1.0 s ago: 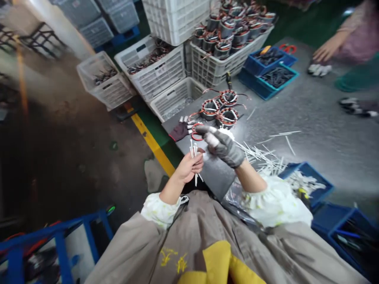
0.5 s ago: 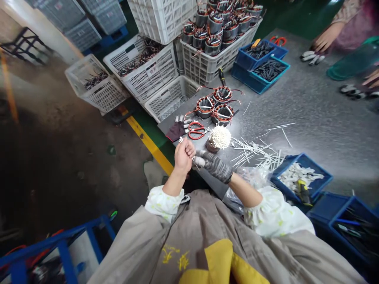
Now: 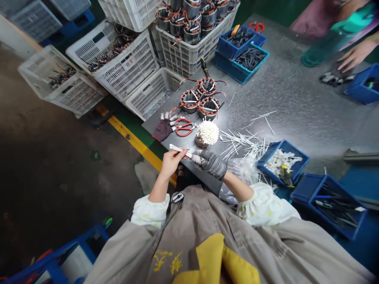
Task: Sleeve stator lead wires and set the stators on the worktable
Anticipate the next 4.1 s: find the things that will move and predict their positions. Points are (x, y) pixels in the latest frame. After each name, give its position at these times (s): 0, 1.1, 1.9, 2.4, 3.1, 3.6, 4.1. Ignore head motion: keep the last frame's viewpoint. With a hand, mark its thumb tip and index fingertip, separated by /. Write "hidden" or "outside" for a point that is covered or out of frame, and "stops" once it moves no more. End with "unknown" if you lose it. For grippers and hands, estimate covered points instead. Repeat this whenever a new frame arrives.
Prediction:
small bunch of white sleeves: (185, 153) (238, 141) hidden hidden hidden hidden hidden
single white sleeve: hidden (209, 160) (212, 167) (204, 165) (193, 149) (195, 137) hidden
left hand: (186, 150)/(185, 151) (195, 142)/(195, 131) (208, 168)/(208, 169) (196, 163)/(196, 162) (190, 151)/(192, 151) (191, 142)/(192, 134) (202, 129)/(199, 119)

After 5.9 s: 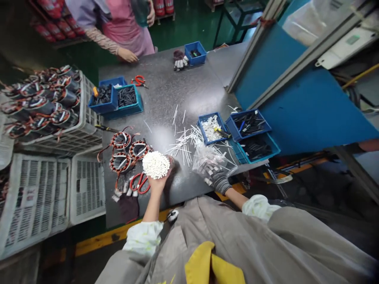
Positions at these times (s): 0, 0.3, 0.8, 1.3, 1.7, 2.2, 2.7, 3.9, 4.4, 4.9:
clear plastic bag: (207, 160) (203, 163) (214, 163) (205, 168) (203, 166) (206, 162) (210, 156) (241, 189) (256, 217) (256, 215)
blue bin of white pieces: (213, 128) (213, 128) (213, 128) (213, 128) (213, 128) (213, 128) (213, 128) (219, 170) (242, 191) (244, 190)
pile of loose white sleeves: (187, 142) (187, 142) (187, 142) (187, 142) (187, 142) (199, 143) (221, 134) (221, 134) (207, 140) (199, 145)
right hand: (205, 179)/(203, 170) (204, 182)/(197, 175) (204, 190)/(194, 183) (209, 187)/(201, 177) (209, 186)/(199, 179) unknown

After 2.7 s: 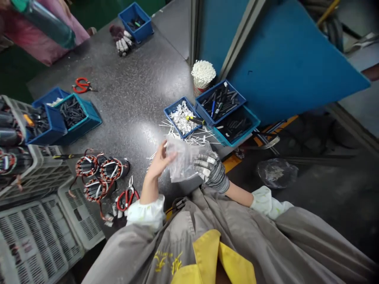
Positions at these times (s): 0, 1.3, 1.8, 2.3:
clear plastic bag: (184, 160) (223, 186) (244, 205) (244, 202)
blue bin of white pieces: (184, 118) (201, 167) (228, 180) (230, 178)
pile of loose white sleeves: (181, 139) (181, 139) (180, 139) (170, 149)
left hand: (178, 150)/(172, 139) (185, 170)/(182, 176) (205, 142)/(208, 137) (186, 148)/(187, 146)
right hand: (197, 172)/(191, 171) (209, 170)/(205, 167) (234, 187)/(230, 184) (234, 184)/(231, 179)

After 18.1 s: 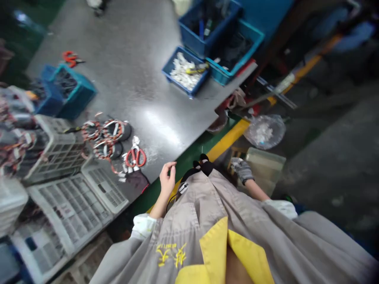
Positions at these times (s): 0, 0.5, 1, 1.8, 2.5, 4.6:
red-handled scissors: (136, 156) (136, 156) (160, 143) (154, 142) (156, 127) (187, 112)
small white piece: hidden hidden hidden (160, 153) (167, 140) (174, 69)
left hand: (174, 165)/(177, 164) (140, 172)/(142, 169) (162, 150)/(161, 149) (160, 151)/(159, 151) (171, 137)/(170, 137) (170, 68)/(171, 67)
right hand: (231, 162)/(232, 161) (194, 145)/(194, 142) (170, 146)/(170, 142) (162, 137)/(169, 138) unknown

